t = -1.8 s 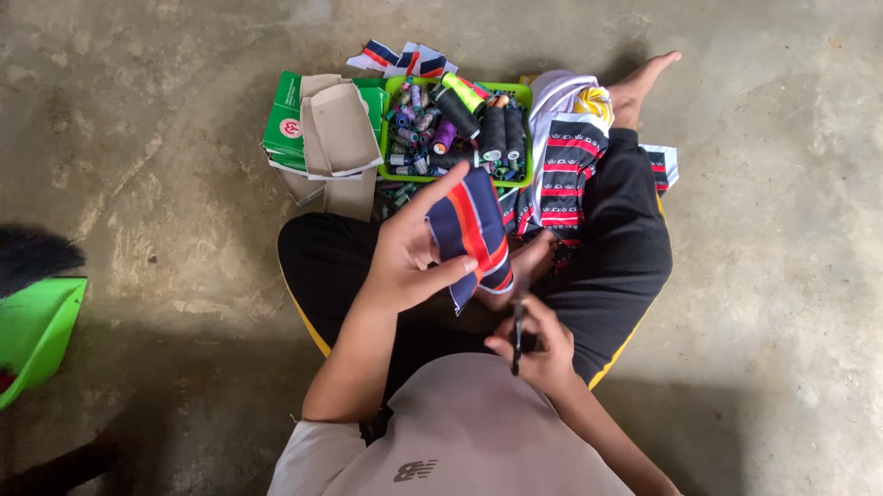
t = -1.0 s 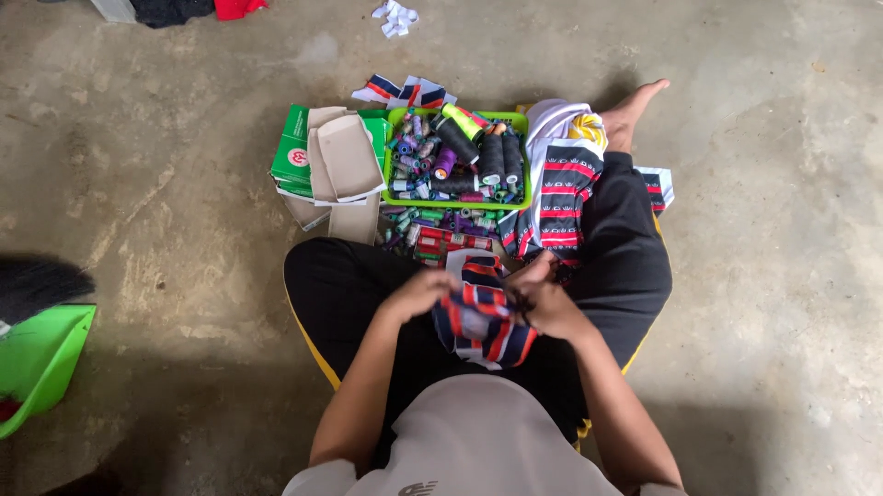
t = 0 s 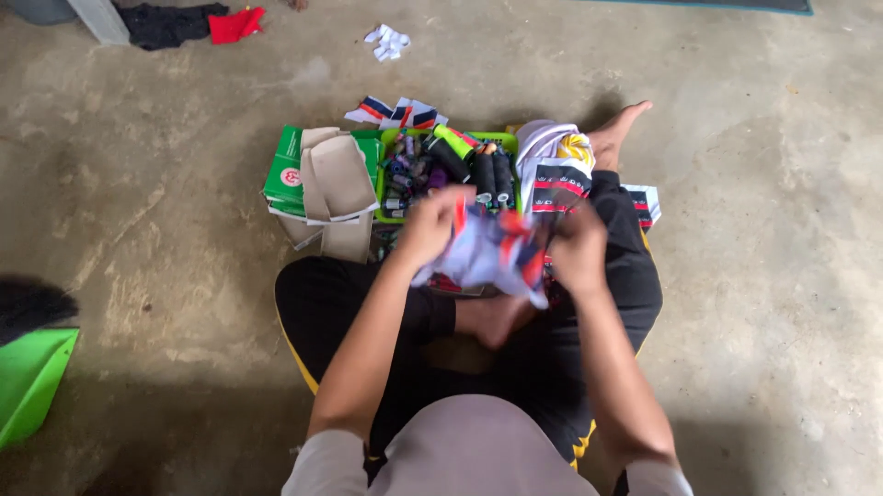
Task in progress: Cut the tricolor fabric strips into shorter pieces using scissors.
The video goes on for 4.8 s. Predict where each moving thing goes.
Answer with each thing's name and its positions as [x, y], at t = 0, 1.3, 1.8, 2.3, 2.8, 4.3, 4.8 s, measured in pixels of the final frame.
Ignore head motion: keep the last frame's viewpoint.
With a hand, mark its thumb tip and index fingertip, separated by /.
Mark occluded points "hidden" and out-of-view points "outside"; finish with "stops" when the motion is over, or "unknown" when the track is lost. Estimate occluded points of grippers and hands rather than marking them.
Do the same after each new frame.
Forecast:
navy and red striped fabric: [486, 251] [482, 265] [472, 279] [481, 289] [475, 271] [476, 274] [479, 292]
black-handled scissors: hidden [516, 331] [511, 350] [512, 352] [503, 337] [500, 344] [503, 352]
left hand: [451, 210]/[477, 197] [473, 251]/[474, 220] [473, 271]/[473, 215] [499, 311]/[494, 242] [492, 297]/[477, 232] [485, 305]/[475, 241] [491, 317]/[483, 250]
right hand: [532, 222]/[546, 191] [520, 374]/[510, 325] [526, 407]/[507, 343] [519, 406]/[507, 335] [508, 392]/[502, 323] [489, 388]/[496, 326] [492, 394]/[499, 335]

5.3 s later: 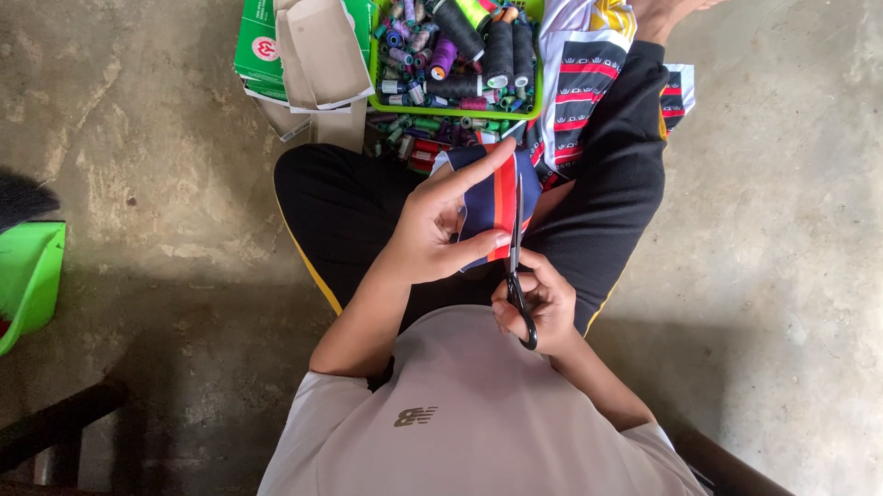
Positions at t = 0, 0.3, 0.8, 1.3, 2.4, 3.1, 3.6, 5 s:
navy and red striped fabric: [493, 198] [490, 198] [492, 200] [491, 200] [477, 229] [458, 115] [512, 179] [469, 202]
black-handled scissors: [512, 265] [512, 263] [513, 261] [512, 258] [519, 253] [733, 103] [534, 228] [526, 202]
left hand: [503, 233]/[500, 147] [504, 233]/[502, 149] [503, 236]/[500, 150] [505, 237]/[504, 150] [453, 214]/[469, 215] [479, 167]/[472, 140] [474, 251]/[490, 238] [487, 225]/[491, 214]
right hand: [494, 306]/[507, 247] [492, 304]/[507, 246] [492, 303]/[507, 245] [492, 299]/[506, 243] [503, 269]/[506, 235] [636, 160]/[731, 108] [520, 258]/[526, 220] [519, 191]/[524, 180]

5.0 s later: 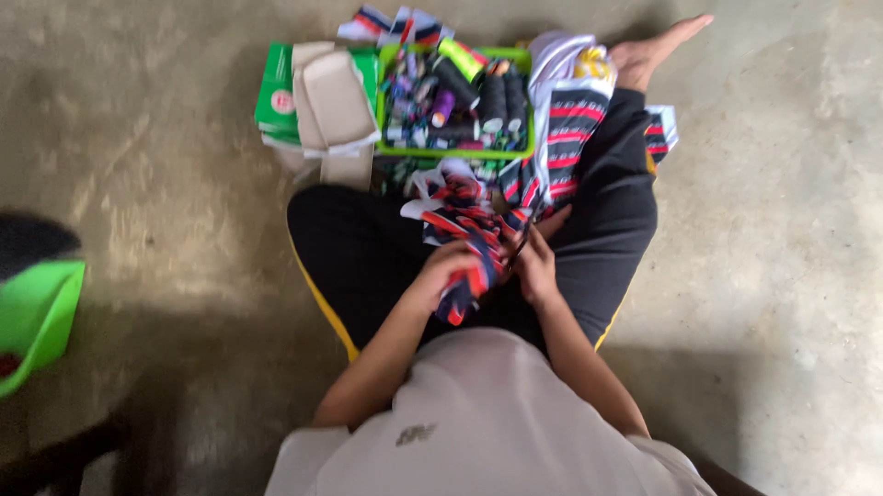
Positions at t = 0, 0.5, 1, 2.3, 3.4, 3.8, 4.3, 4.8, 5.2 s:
navy and red striped fabric: [466, 241] [478, 279] [558, 269] [511, 224] [494, 211] [489, 217] [492, 222] [499, 231] [495, 233]
black-handled scissors: [521, 240] [518, 251] [695, 221] [569, 208] [554, 289] [527, 308] [522, 300] [518, 300] [515, 302]
left hand: [484, 262]/[487, 251] [489, 278]/[499, 273] [445, 242]/[473, 227] [490, 228]/[476, 156] [507, 220]/[517, 148] [498, 230]/[507, 145] [497, 253]/[514, 164] [500, 271]/[510, 171] [504, 276]/[512, 171]
right hand: [513, 230]/[519, 220] [498, 259]/[495, 232] [645, 252]/[692, 218] [543, 239]/[557, 206] [552, 342]/[538, 267] [532, 365]/[519, 288] [522, 355]/[516, 278] [508, 348]/[515, 274] [501, 355]/[510, 280]

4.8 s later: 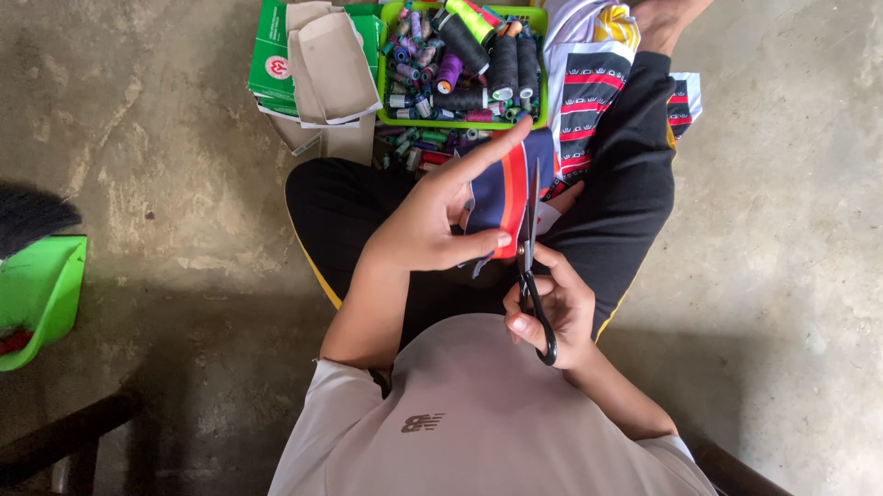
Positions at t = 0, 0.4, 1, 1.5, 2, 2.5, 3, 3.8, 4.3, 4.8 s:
right hand: [514, 319]/[523, 241] [506, 326]/[518, 248] [503, 325]/[518, 248] [504, 328]/[519, 251] [509, 332]/[520, 252] [512, 333]/[521, 254] [506, 328]/[521, 252] [500, 319]/[519, 253] [498, 313]/[516, 251] [497, 312]/[515, 252]

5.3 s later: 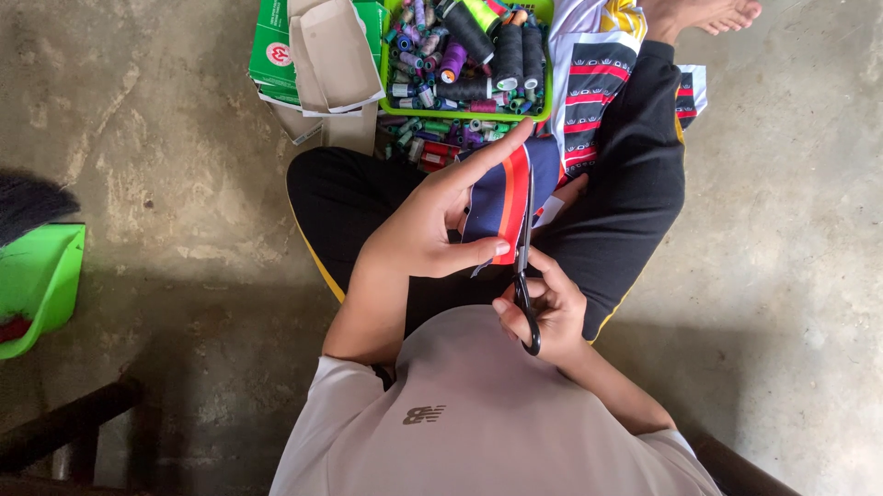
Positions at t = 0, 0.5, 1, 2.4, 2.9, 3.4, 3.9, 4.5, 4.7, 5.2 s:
navy and red striped fabric: [509, 196] [489, 185] [512, 230] [502, 208] [502, 203] [494, 188] [486, 163] [495, 176] [504, 181] [502, 193]
black-handled scissors: [521, 262] [512, 261] [545, 202] [525, 238] [495, 255] [515, 232] [554, 270] [537, 265] [538, 261] [534, 269]
left hand: [510, 245]/[522, 129] [492, 206]/[500, 108] [525, 245]/[544, 241] [467, 220]/[475, 209] [469, 222]/[470, 205] [471, 159]/[476, 125] [502, 161]/[508, 96] [508, 200]/[517, 100] [517, 215]/[518, 97] [522, 230]/[509, 119]
right hand: [498, 304]/[518, 245] [494, 292]/[513, 247] [516, 237]/[526, 213] [506, 260]/[519, 228] [481, 266]/[485, 260] [502, 282]/[519, 210] [566, 350]/[548, 245] [567, 341]/[535, 246] [555, 336]/[540, 237] [543, 337]/[539, 239]

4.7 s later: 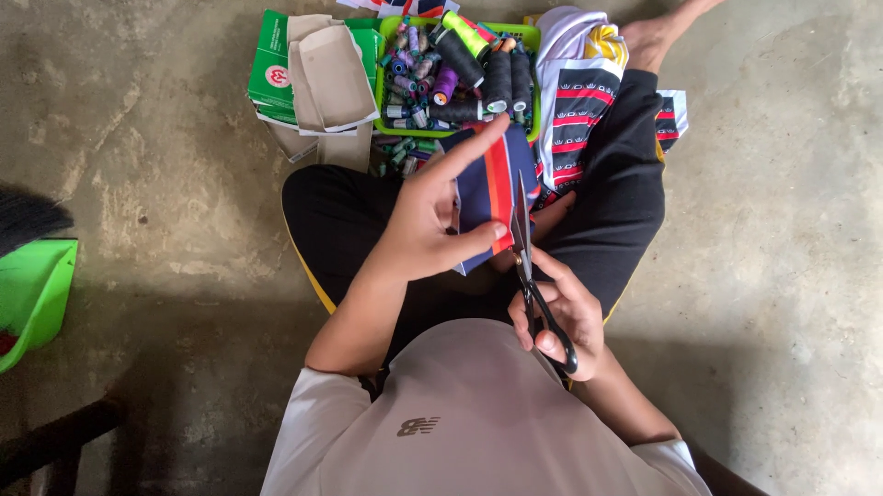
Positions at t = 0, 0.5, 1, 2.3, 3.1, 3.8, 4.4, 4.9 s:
navy and red striped fabric: [491, 193] [490, 204] [490, 216] [486, 222] [484, 223] [485, 215] [501, 228] [501, 183]
black-handled scissors: [526, 270] [522, 278] [521, 291] [514, 298] [508, 296] [502, 296] [542, 208] [574, 136]
left hand: [505, 226]/[503, 115] [509, 239]/[496, 136] [509, 254]/[491, 147] [501, 266]/[488, 155] [498, 263]/[485, 151] [497, 251]/[494, 147] [501, 237]/[515, 232] [498, 168]/[507, 154]
right hand: [544, 342]/[527, 247] [531, 343]/[527, 250] [528, 355]/[529, 261] [506, 360]/[526, 273] [491, 348]/[520, 272] [485, 334]/[515, 268] [512, 240]/[525, 209] [534, 175]/[573, 130]

